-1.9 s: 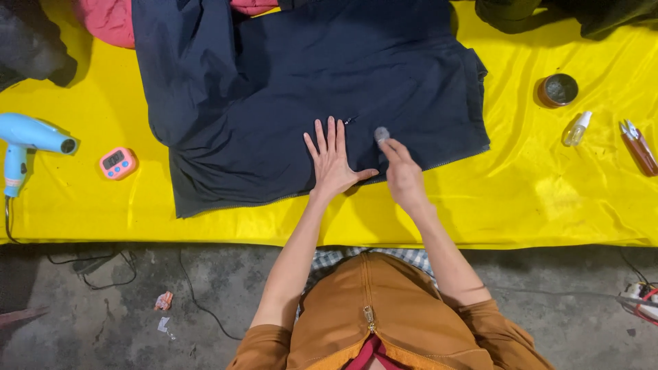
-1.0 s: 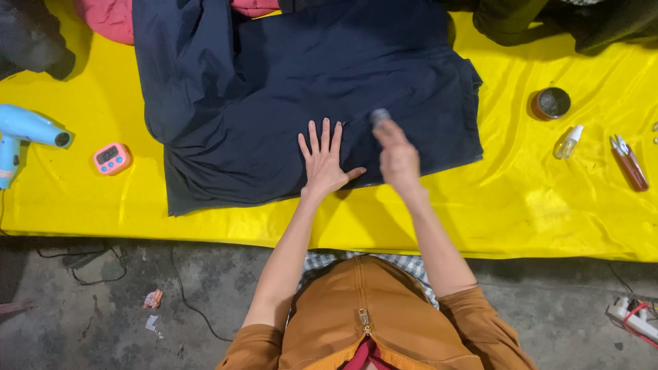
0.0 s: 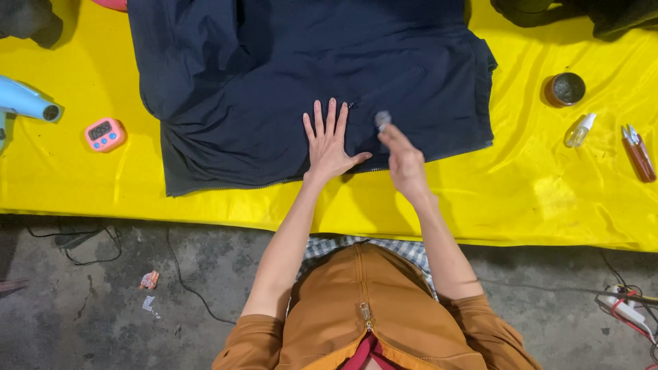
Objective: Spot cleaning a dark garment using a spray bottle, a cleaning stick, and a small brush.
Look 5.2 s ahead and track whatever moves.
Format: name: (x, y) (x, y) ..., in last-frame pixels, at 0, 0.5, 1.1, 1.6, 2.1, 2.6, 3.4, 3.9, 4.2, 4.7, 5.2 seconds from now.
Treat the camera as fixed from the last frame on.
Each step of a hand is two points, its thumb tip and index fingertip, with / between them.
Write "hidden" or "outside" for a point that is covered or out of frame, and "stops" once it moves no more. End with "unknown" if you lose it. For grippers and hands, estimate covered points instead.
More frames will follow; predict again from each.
small brush with gray cloth-wrapped head: (387, 128) (390, 152) (452, 130) (453, 112) (450, 98) (449, 97) (376, 118) (388, 111) (440, 105) (440, 117) (448, 135)
right hand: (393, 150)/(378, 133) (405, 172)/(384, 158) (449, 152)/(440, 133) (446, 129)/(456, 106) (442, 115)/(452, 94) (435, 125)/(437, 101) (387, 140)/(365, 130) (397, 136)/(375, 127) (435, 128)/(421, 118) (431, 141)/(422, 129) (446, 157)/(432, 146)

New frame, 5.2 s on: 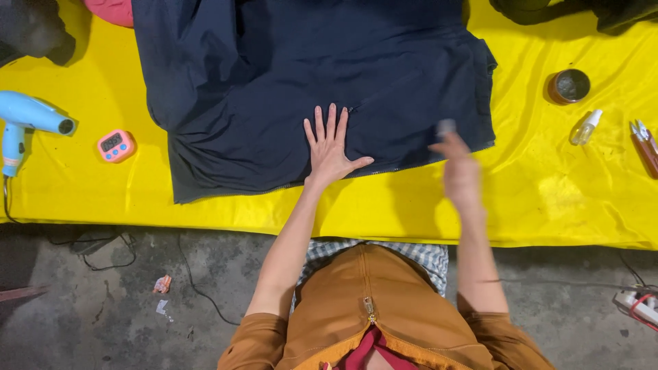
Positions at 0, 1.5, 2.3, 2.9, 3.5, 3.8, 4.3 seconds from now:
small brush with gray cloth-wrapped head: (449, 136) (409, 112) (450, 83) (410, 116) (370, 139) (379, 142) (395, 114)
left hand: (373, 161)/(347, 109) (373, 162)/(348, 109) (372, 161)/(347, 110) (365, 144)/(339, 104) (365, 135)/(365, 124) (377, 143)/(372, 129) (371, 147)/(350, 115)
right hand: (448, 158)/(433, 147) (412, 137)/(395, 125) (451, 109)/(432, 87) (418, 143)/(426, 106) (382, 161)/(385, 127) (386, 155)/(389, 125) (396, 127)/(391, 101)

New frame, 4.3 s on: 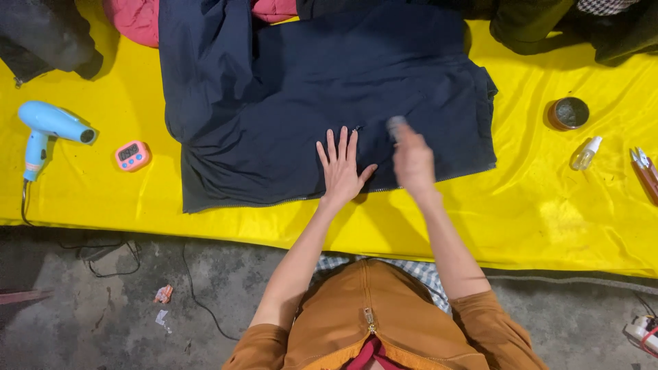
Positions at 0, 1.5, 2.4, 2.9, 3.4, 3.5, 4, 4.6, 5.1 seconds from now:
small brush with gray cloth-wrapped head: (400, 134) (440, 138) (469, 154) (479, 165) (475, 148) (466, 148) (466, 140) (423, 137) (432, 115)
left hand: (376, 164)/(357, 133) (384, 168)/(354, 129) (382, 181)/(356, 130) (377, 177)/(357, 131) stops
right hand: (401, 145)/(396, 121) (440, 155)/(438, 134) (465, 172)/(467, 151) (477, 179)/(475, 163) (474, 167)/(472, 146) (462, 170)/(462, 146) (465, 161)/(465, 138) (426, 157)/(423, 135) (436, 135)/(429, 116)

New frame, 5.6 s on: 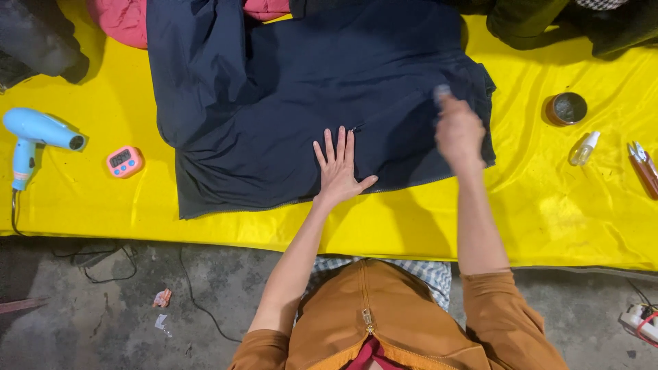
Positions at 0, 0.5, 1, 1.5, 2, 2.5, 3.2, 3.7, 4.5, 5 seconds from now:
small brush with gray cloth-wrapped head: (445, 102) (566, 106) (579, 109) (567, 127) stops
small clear spray bottle with white nozzle: (584, 149) (584, 149) (584, 149) (599, 144) (466, 109) (375, 145) (476, 136) (423, 131) (461, 89) (374, 156)
right hand: (448, 119)/(441, 99) (564, 125)/(562, 110) (583, 114)/(570, 106) (594, 132)/(612, 137) (453, 109)/(453, 92) (365, 144)/(369, 135) (468, 132)/(477, 119) (413, 132)/(419, 123) (451, 82)/(459, 75) (368, 158)/(369, 146)

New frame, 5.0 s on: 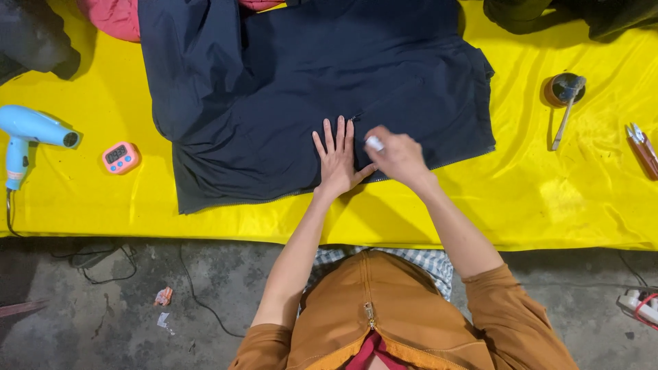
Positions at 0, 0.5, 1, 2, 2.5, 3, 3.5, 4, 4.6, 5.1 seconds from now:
small brush with gray cloth-wrapped head: (568, 111) (568, 111) (568, 111) (568, 111) (568, 111) (568, 111) (568, 111) (560, 105) (562, 100) (572, 95)
small clear spray bottle with white nozzle: (376, 145) (469, 113) (459, 79) (386, 113) (434, 138) (617, 120) (594, 134) (581, 136) stops
right hand: (370, 148)/(370, 136) (459, 115)/(466, 99) (448, 78)/(454, 65) (377, 116)/(382, 102) (428, 135)/(430, 124) (625, 107)/(625, 101) (598, 121)/(602, 132) (539, 108)/(553, 111) (567, 106)/(565, 96) (577, 104)/(576, 95)

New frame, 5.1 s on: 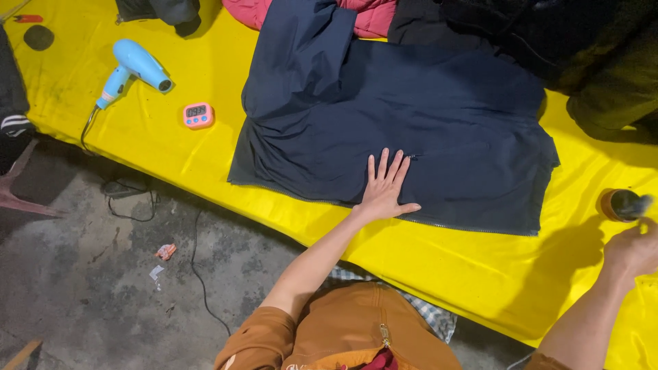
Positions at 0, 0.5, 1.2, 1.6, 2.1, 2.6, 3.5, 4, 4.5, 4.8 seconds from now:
small brush with gray cloth-wrapped head: (640, 214) (552, 186) (424, 183) (429, 182) (434, 183) (427, 179) (418, 185) stops
left hand: (422, 205)/(410, 156) (423, 203)/(412, 156) (413, 174)/(419, 166) (420, 174)/(418, 173) (418, 175)/(419, 173) (414, 177)/(415, 159) (403, 183)/(406, 163) (395, 171)/(400, 156) (406, 178)/(406, 172) (404, 181)/(407, 173)
right hand: (640, 224)/(641, 215) (541, 208)/(548, 193) (422, 203)/(429, 178) (428, 199)/(436, 175) (434, 199)/(437, 175) (425, 197)/(426, 177) (414, 195)/(418, 184) (409, 196)/(412, 181) (407, 198)/(404, 191) (411, 194)/(411, 186)

